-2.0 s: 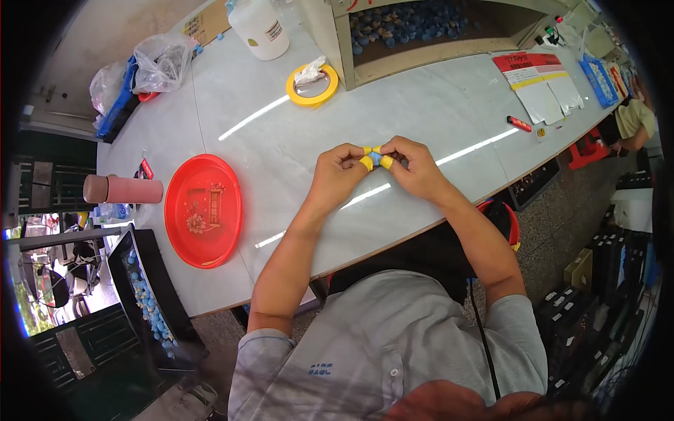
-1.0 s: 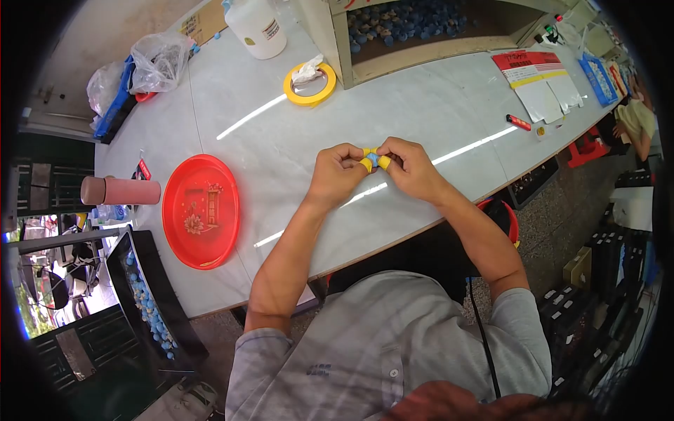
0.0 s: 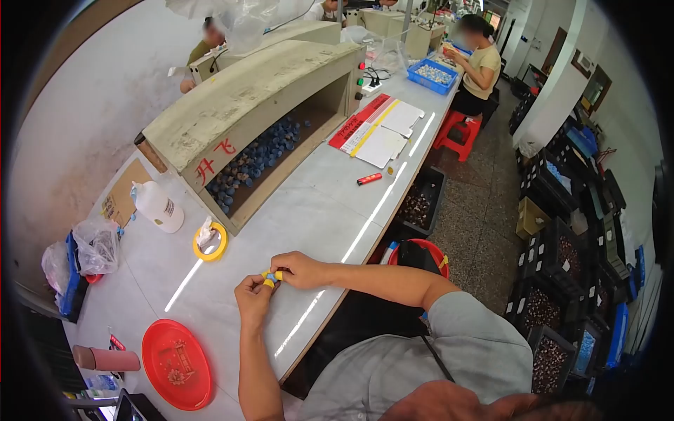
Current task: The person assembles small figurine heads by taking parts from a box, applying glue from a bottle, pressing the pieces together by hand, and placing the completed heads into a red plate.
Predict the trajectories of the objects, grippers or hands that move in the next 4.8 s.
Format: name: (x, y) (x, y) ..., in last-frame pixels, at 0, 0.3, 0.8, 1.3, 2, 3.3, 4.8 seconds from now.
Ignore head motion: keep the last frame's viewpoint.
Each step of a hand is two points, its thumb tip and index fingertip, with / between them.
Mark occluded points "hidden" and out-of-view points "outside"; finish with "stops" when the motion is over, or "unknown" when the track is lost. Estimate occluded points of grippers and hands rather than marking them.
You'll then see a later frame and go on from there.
blue figurine head: (272, 278) (272, 277) (276, 274) (272, 276) (273, 276) (268, 276) (181, 381)
left hand: (269, 283)/(268, 279) (269, 282)/(269, 279) (270, 283)/(266, 281) (270, 281)/(269, 278) (269, 281)/(268, 278) (273, 278)/(265, 274) (181, 384)/(172, 381)

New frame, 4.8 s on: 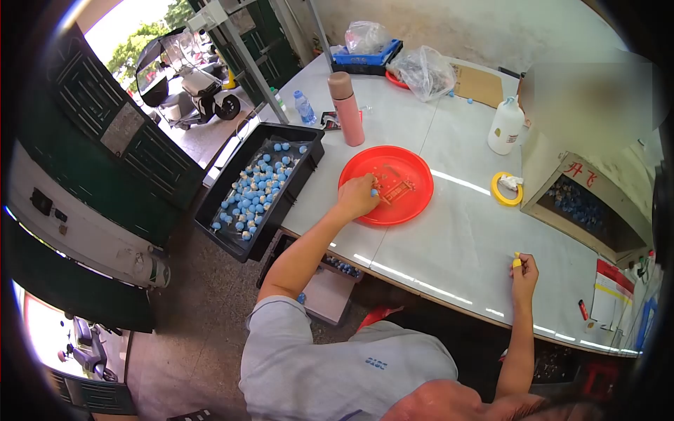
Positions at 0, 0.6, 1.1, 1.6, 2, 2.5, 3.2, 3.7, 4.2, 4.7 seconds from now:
left hand: (374, 193)/(371, 184) (318, 134)/(318, 127) (390, 165)/(391, 167) (472, 252)/(475, 239) (470, 242)/(472, 244) (511, 256)/(512, 251) (510, 249)/(511, 245) (517, 261)/(514, 264) (508, 265)/(510, 265) (505, 272)/(509, 271)
right hand: (517, 260)/(515, 256) (515, 261)/(516, 259) (518, 264)/(518, 261) (516, 258)/(515, 259) (517, 263)/(518, 260) (552, 242)/(552, 240) (562, 205)/(568, 192) (517, 274)/(531, 253) (550, 300)/(563, 296) (590, 325)/(595, 331)

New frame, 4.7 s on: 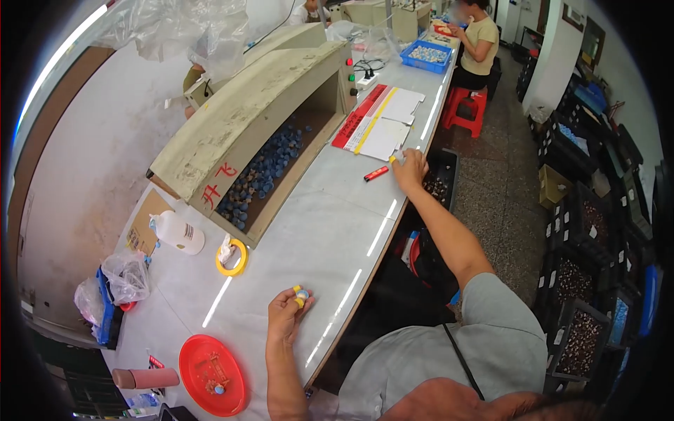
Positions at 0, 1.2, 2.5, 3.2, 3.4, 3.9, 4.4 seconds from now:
blue figurine head: (302, 295) (294, 294) (292, 291) stops
small glue squeeze bottle: (400, 157) (306, 286) (308, 292) (307, 291) (307, 291) (311, 282) (341, 236)
left hand: (300, 297)/(302, 289) (293, 295)/(295, 288) (289, 296)/(292, 288) (290, 295)/(292, 288) (290, 295)/(292, 288) (286, 296)/(290, 287) (285, 295)/(288, 288)
right hand: (395, 162)/(403, 154) (302, 289)/(298, 281) (305, 295)/(301, 287) (303, 294)/(299, 286) (302, 294)/(299, 286) (307, 288)/(302, 278) (337, 244)/(335, 228)

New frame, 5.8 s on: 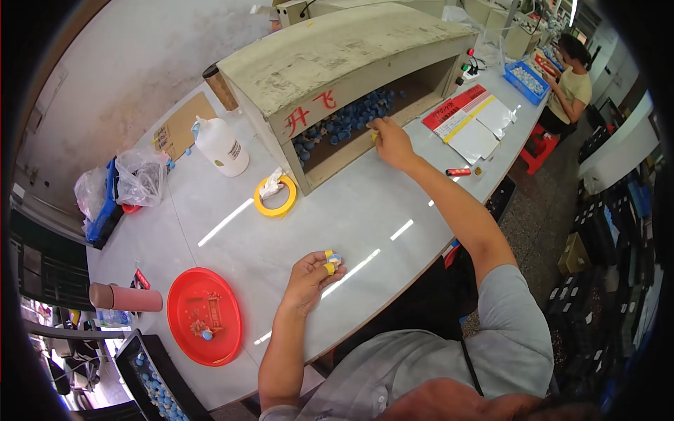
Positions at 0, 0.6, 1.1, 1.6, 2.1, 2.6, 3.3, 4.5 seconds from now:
blue figurine head: (335, 261) (327, 253) (326, 252) (325, 253) (326, 253) (325, 253) (320, 249) (325, 255)
blue figurine hair cap piece: hidden (364, 162) (356, 240) (381, 238) (382, 234) (383, 231) (326, 244) (325, 253)
left hand: (332, 264)/(333, 256) (326, 257)/(326, 248) (326, 256)/(324, 248) (324, 255)/(324, 248) (325, 255)/(326, 248) (324, 256)/(324, 249) (319, 257)/(319, 247) (328, 260)/(324, 248)
right hand: (379, 135)/(372, 126) (368, 162)/(364, 156) (366, 243)/(356, 234) (394, 216)/(387, 204) (386, 241)/(373, 234) (391, 232)/(382, 227) (331, 247)/(328, 236) (335, 254)/(326, 246)

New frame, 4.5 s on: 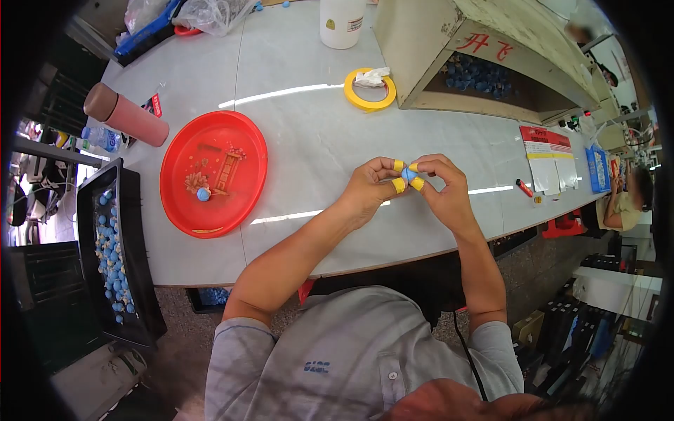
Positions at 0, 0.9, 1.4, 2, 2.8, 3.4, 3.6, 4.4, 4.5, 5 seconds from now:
left hand: (405, 182)/(405, 168) (405, 179)/(408, 170) (393, 168)/(399, 171) (394, 170)/(397, 174) (396, 173)/(399, 177) (395, 173)/(398, 177) (397, 174)/(400, 177) (404, 172)/(404, 166) (404, 178)/(405, 170) (399, 181)/(402, 176)
right hand: (418, 180)/(417, 167) (418, 177)/(419, 167) (406, 173)/(407, 178) (410, 174)/(411, 180) (412, 177)/(413, 181) (412, 177)/(414, 182) (412, 178)/(414, 183) (419, 175)/(414, 170) (417, 177)/(414, 173) (414, 184)/(410, 177)

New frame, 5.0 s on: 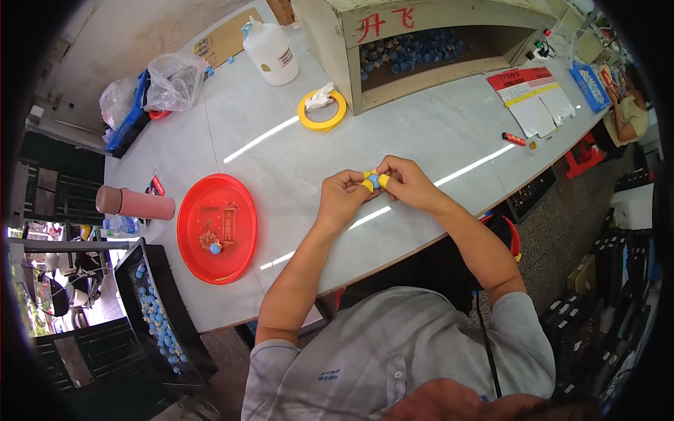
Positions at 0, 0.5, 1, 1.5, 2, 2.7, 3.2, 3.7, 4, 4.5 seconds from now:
blue figurine head: (374, 182) (373, 180) (356, 172) (279, 210) (219, 242) stops
blue figurine hair cap piece: (375, 180) (374, 179) (356, 170) (279, 209) (219, 242) stops
left hand: (368, 185)/(371, 179) (368, 182)/(370, 176) (354, 178)/(348, 173) (220, 239)/(206, 232) (294, 189)/(280, 172) (376, 80)/(371, 82) (411, 91)/(409, 78) (369, 194)/(368, 178) (363, 182)/(363, 170) (358, 186)/(359, 176)
right hand: (384, 182)/(378, 177) (381, 177)/(377, 176) (381, 169)/(375, 167) (379, 174)/(374, 170) (381, 176)/(375, 172) (408, 155)/(408, 148) (408, 155)/(410, 147) (378, 185)/(374, 170) (379, 190)/(374, 174) (389, 197)/(388, 171)

